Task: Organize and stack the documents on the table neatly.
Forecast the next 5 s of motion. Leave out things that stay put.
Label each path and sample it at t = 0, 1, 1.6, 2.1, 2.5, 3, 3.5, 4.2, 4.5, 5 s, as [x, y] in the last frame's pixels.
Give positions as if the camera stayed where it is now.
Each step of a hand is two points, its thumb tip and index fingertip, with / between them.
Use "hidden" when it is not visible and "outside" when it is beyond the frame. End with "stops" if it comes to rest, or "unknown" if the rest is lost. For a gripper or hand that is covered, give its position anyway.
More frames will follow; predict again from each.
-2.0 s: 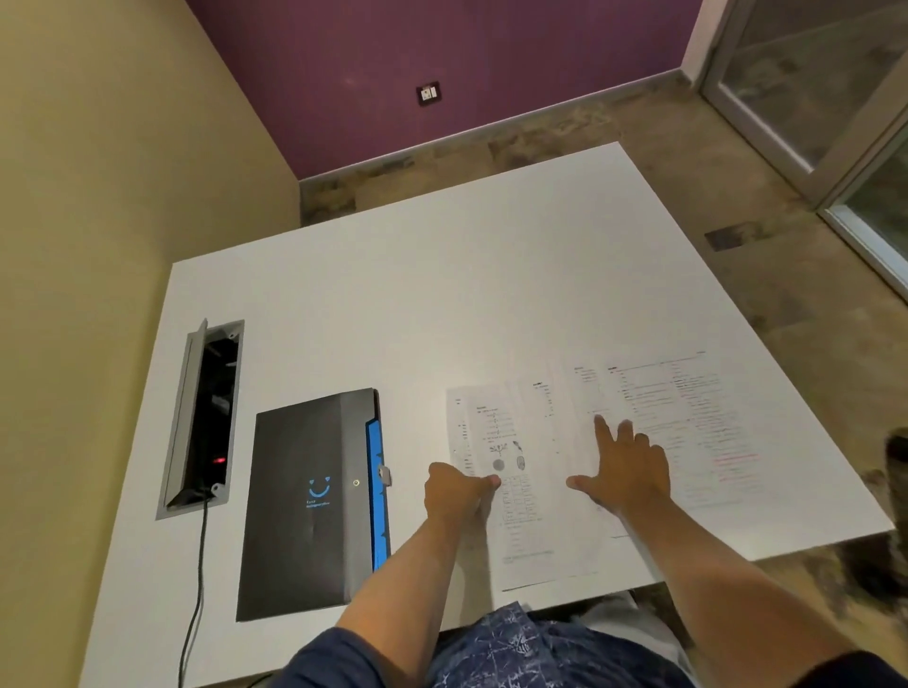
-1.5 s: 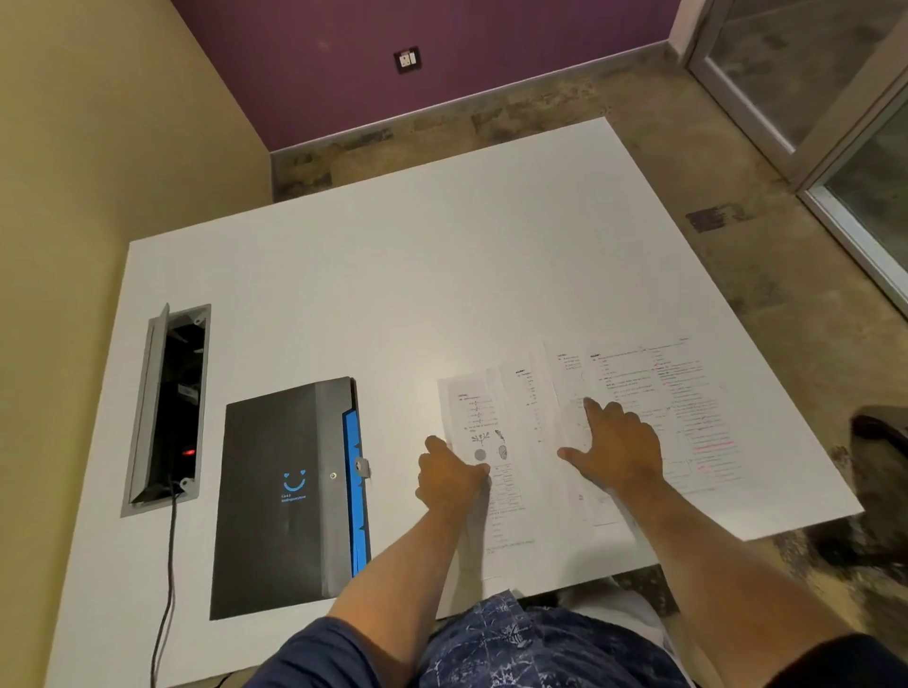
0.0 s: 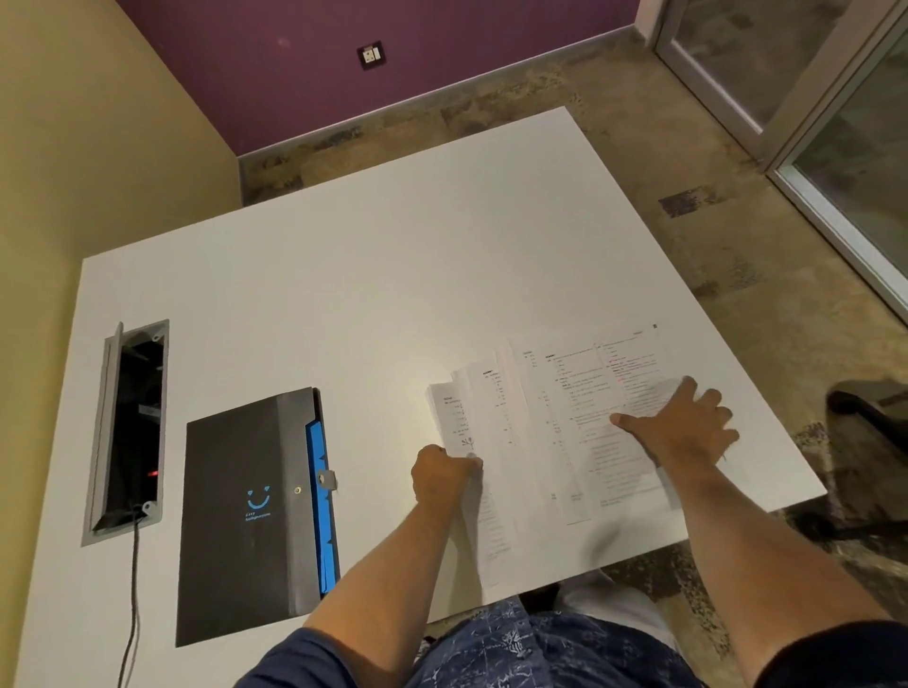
stack of printed white papers: [575, 447] [582, 436] [590, 429] [588, 429] [578, 418] [558, 416] [544, 412] [512, 332] [494, 357] [508, 422]
left hand: [476, 463]/[459, 463] [493, 442]/[465, 437] [515, 445]/[500, 436] [518, 446]/[486, 436] [489, 431]/[489, 428] [521, 422]/[510, 417] [527, 444]/[517, 423] [477, 381]/[478, 353] [470, 404]/[462, 376] [449, 419]/[457, 406]
right hand: [610, 416]/[686, 393] [614, 418]/[686, 401] [612, 413]/[685, 398] [612, 416]/[692, 392] [622, 400]/[696, 376] [593, 412]/[644, 392] [579, 421]/[614, 388] [580, 338]/[569, 333] [530, 390]/[536, 349] [565, 391]/[542, 399]

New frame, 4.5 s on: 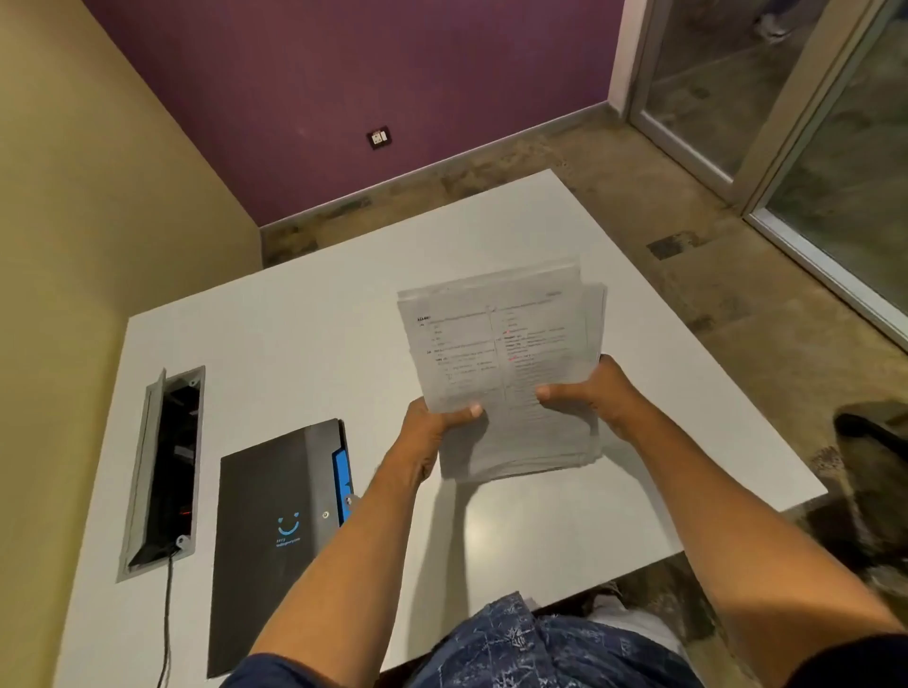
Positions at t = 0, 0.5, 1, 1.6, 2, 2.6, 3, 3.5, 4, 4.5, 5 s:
stack of printed white papers: [504, 372] [521, 430] [518, 405] [520, 408] [488, 414] [490, 394] [515, 425] [505, 432] [478, 393] [435, 409] [437, 460]
left hand: [486, 413]/[477, 391] [466, 431]/[474, 418] [485, 416]/[477, 392] [488, 408]/[480, 380] [444, 392]/[436, 403] [433, 427]/[421, 404] [439, 446]/[436, 444] [423, 429]/[420, 431] [393, 420]/[389, 429] [416, 440]/[406, 410] [400, 487]/[396, 462]
right hand: [537, 396]/[540, 364] [569, 402]/[548, 406] [544, 417]/[554, 387] [539, 422]/[541, 396] [536, 400]/[571, 345] [554, 398]/[557, 370] [579, 423]/[572, 413] [560, 407]/[561, 400] [541, 397]/[546, 383] [506, 425]/[499, 411] [458, 451]/[454, 426]

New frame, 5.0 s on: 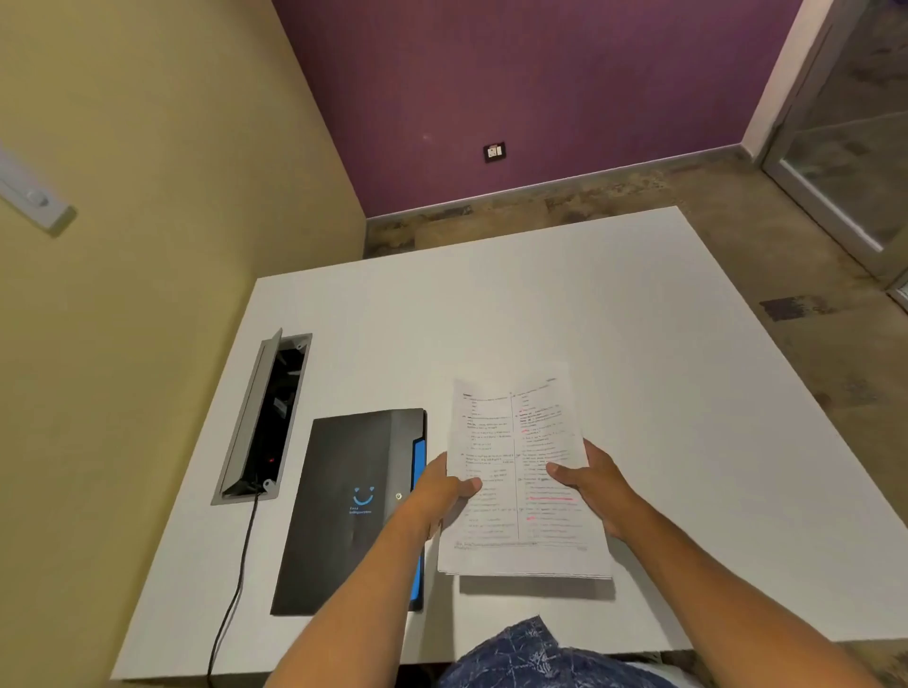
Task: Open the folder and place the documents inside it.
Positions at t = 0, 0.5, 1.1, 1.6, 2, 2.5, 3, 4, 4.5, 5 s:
stack of printed white papers: [519, 472] [570, 488] [579, 503] stops
black and blue accordion folder: [353, 506] [353, 506] [353, 507] [351, 505] [338, 504] [358, 486] [397, 471] [434, 481] [437, 490] [447, 489]
left hand: [479, 489]/[478, 464] [417, 496]/[382, 482] [419, 535]/[389, 515] [417, 527]/[390, 518] [404, 506]/[375, 502] [405, 470]/[382, 444] [360, 427]/[370, 403] [386, 440]/[401, 418] [387, 438]/[399, 419] [415, 440]/[422, 411]
right hand: [545, 469]/[543, 444] [593, 485]/[595, 458] [613, 511]/[654, 484] [428, 533]/[453, 501] [432, 490]/[430, 505] [440, 459]/[436, 463] [478, 428]/[482, 429] [496, 451]/[488, 385] [503, 490]/[469, 468] [562, 467]/[605, 433]

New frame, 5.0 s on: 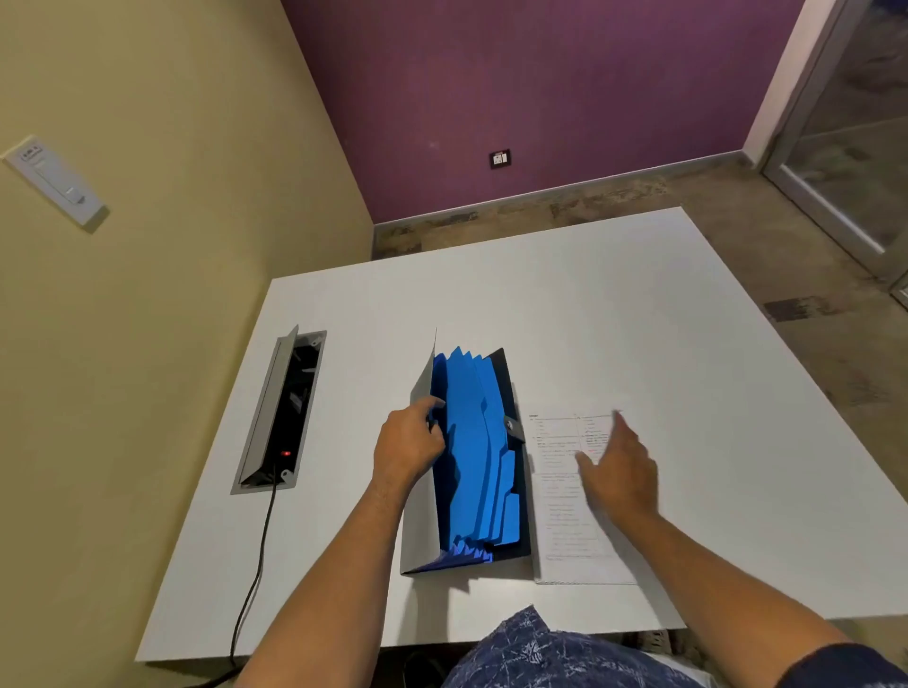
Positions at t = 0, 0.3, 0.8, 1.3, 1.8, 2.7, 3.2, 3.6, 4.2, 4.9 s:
stack of printed white papers: [585, 494] [588, 491] [586, 492] [587, 486] [610, 432] [521, 360] [498, 414] [486, 442] [468, 443] [460, 464]
black and blue accordion folder: [468, 462] [474, 459] [469, 453] [469, 452] [464, 456] [459, 481] [441, 472] [436, 473] [452, 469] [473, 461]
left hand: [434, 423]/[439, 397] [441, 422]/[444, 396] [427, 420]/[430, 394] [426, 420]/[429, 393] [430, 420]/[434, 395] [440, 425]/[437, 416] [422, 416]/[422, 389] [426, 421]/[429, 392] [447, 421]/[445, 396] [440, 417]/[436, 390]
right hand: [575, 451]/[616, 419] [587, 492]/[657, 480] [601, 494]/[661, 486] [608, 484]/[622, 475] [635, 439]/[641, 425] [556, 365]/[563, 344] [524, 379]/[511, 352] [508, 403]/[504, 395] [471, 413]/[476, 378] [460, 439]/[455, 403]

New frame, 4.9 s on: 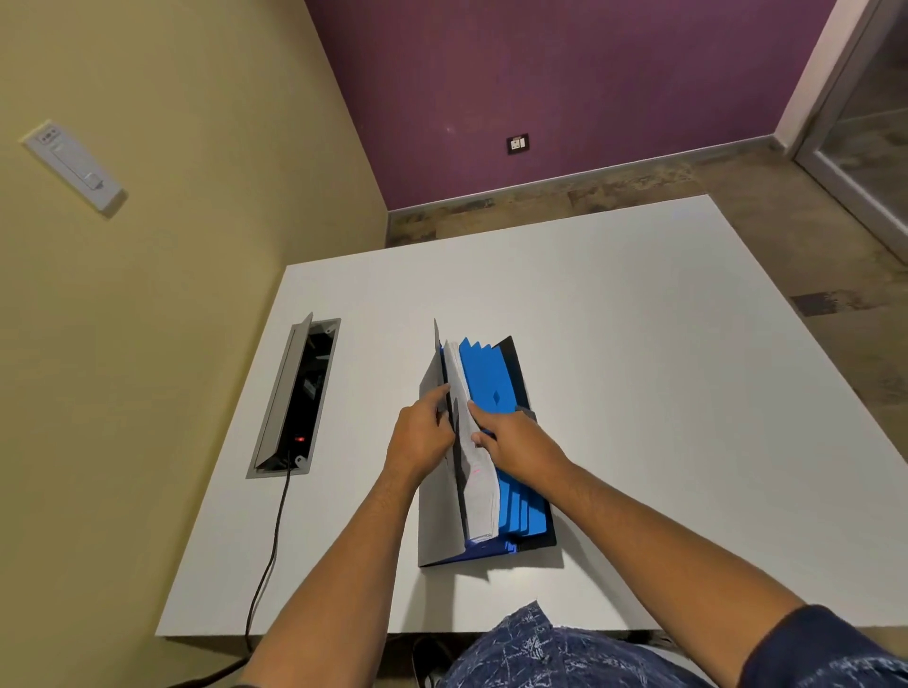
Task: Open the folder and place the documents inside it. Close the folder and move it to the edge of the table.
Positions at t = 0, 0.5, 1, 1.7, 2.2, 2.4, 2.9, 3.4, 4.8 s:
stack of printed white papers: [474, 457] [494, 454] hidden hidden hidden hidden hidden hidden hidden
left hand: [454, 409]/[450, 382] [473, 418]/[466, 376] [525, 467]/[513, 447] [507, 550]/[514, 483] [500, 541]/[518, 481] [505, 539]/[531, 468] [507, 541]/[533, 467] [506, 535]/[539, 466] [440, 481]/[431, 493]
right hand: [474, 431]/[470, 395] [539, 437]/[560, 418] [556, 451]/[555, 454] [563, 478]/[553, 456] [555, 495]/[537, 456] [564, 500]/[538, 453] [552, 490]/[539, 454] [542, 494]/[532, 451] [536, 473]/[553, 475]

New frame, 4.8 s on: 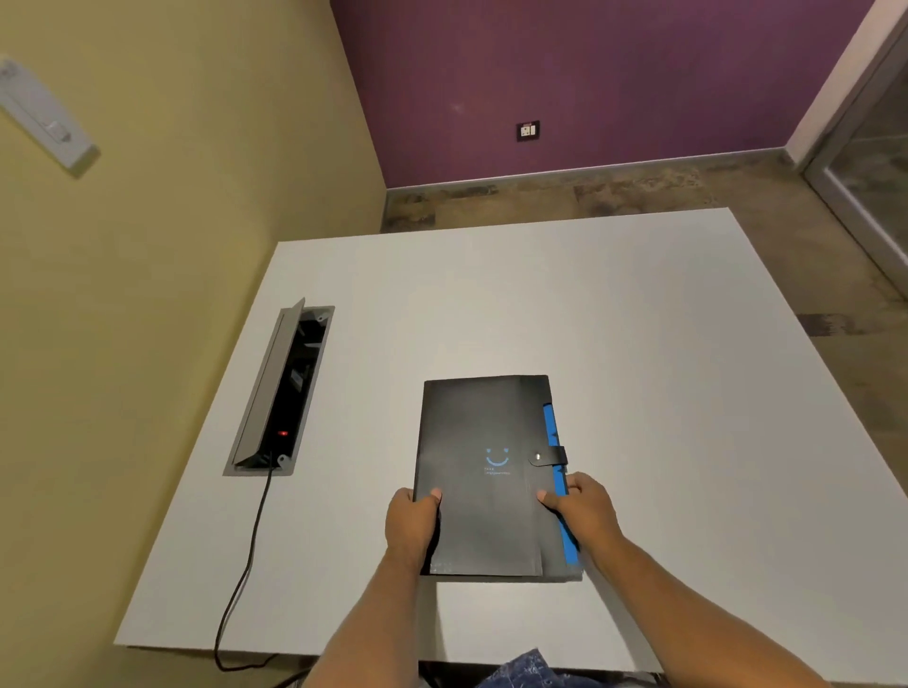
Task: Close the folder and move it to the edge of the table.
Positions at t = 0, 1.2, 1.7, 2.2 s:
black and blue accordion folder: [492, 475] [406, 298] [406, 284] [405, 283]
left hand: [435, 497]/[426, 511] [377, 357]/[370, 327] [361, 342]/[362, 322] [372, 346]/[363, 320]
right hand: [539, 497]/[557, 500] [426, 351]/[442, 324] [438, 335]/[429, 316] [435, 337]/[434, 314]

